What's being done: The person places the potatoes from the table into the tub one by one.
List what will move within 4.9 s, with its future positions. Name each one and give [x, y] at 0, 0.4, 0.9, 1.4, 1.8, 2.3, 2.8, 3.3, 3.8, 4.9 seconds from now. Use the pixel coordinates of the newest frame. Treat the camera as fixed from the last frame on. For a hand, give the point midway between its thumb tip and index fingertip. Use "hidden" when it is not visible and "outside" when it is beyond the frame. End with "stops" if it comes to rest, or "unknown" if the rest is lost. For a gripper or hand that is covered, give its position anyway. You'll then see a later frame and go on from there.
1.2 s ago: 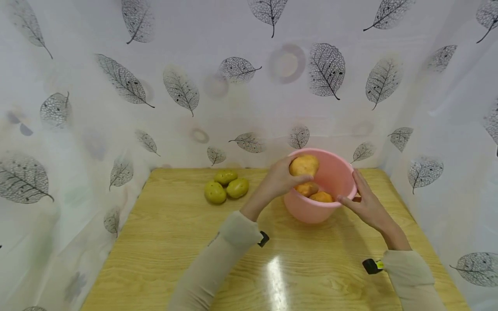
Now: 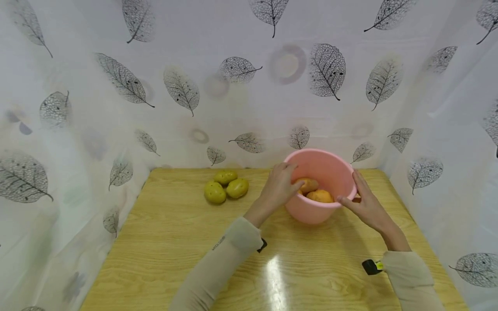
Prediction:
smooth oval yellow potato: [237, 187] [237, 187] [237, 187] [237, 187] [237, 187] [237, 187] [237, 187] [237, 187] [240, 187] [247, 188]
left hand: [301, 172] [287, 167] [255, 168] [235, 167] [228, 167] [226, 173] [230, 181] [237, 183] [238, 183] [247, 189]

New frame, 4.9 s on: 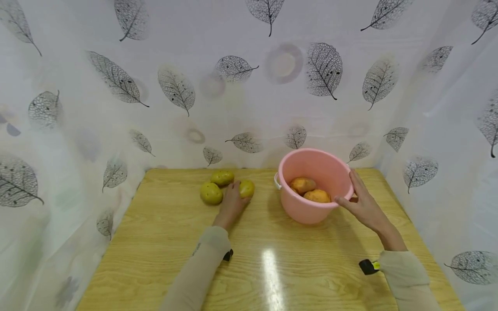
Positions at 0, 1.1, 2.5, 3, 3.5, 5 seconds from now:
smooth oval yellow potato: [244, 188] [244, 185] [231, 166] [228, 158] [235, 157] [301, 163]
left hand: [244, 190] [245, 185] [233, 164] [229, 156] [237, 156] [303, 162]

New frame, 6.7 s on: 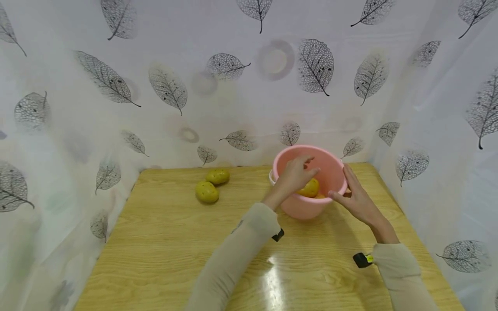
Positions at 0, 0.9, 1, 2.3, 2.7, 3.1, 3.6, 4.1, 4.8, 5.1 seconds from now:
left hand: [317, 162] [271, 155] [261, 155] [205, 182] [200, 192] [204, 198] [203, 192] [207, 190] [206, 191] [202, 192]

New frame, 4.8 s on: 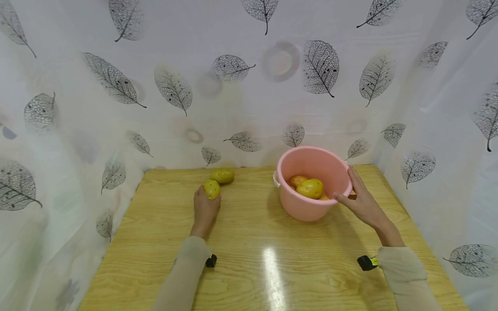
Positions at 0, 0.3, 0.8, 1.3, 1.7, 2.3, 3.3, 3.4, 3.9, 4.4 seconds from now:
speckled yellow potato: [212, 189] [208, 189] [206, 187] [202, 179] [199, 172] [197, 170] [226, 166] [232, 165] [259, 164] [281, 163]
left hand: [210, 192] [206, 192] [204, 189] [200, 180] [197, 172] [195, 171] [226, 167] [232, 166] [260, 164] [284, 166]

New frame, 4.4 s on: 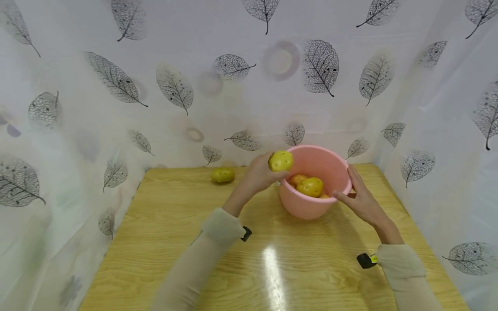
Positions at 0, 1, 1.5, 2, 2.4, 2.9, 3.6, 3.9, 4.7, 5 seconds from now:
speckled yellow potato: [281, 162] [294, 179] stops
left hand: [284, 165] [297, 165] [287, 160] [260, 158] [237, 157] [221, 158] [215, 167] [217, 170] [221, 173] [224, 174]

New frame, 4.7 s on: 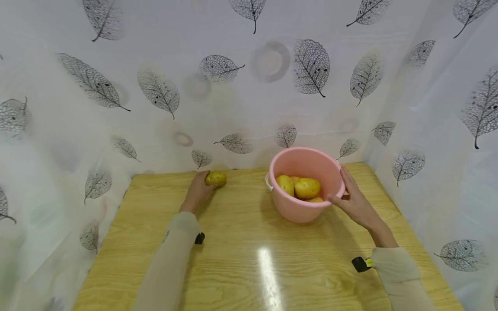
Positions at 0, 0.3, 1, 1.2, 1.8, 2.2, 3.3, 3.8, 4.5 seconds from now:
oblong yellow-green potato: [216, 179] [218, 179] [220, 178] [222, 179] [222, 179] [219, 181] [214, 177] [211, 179] [226, 176]
left hand: [212, 178] [215, 179] [217, 179] [219, 179] [218, 181] [217, 182] [212, 175] [209, 175] [224, 172]

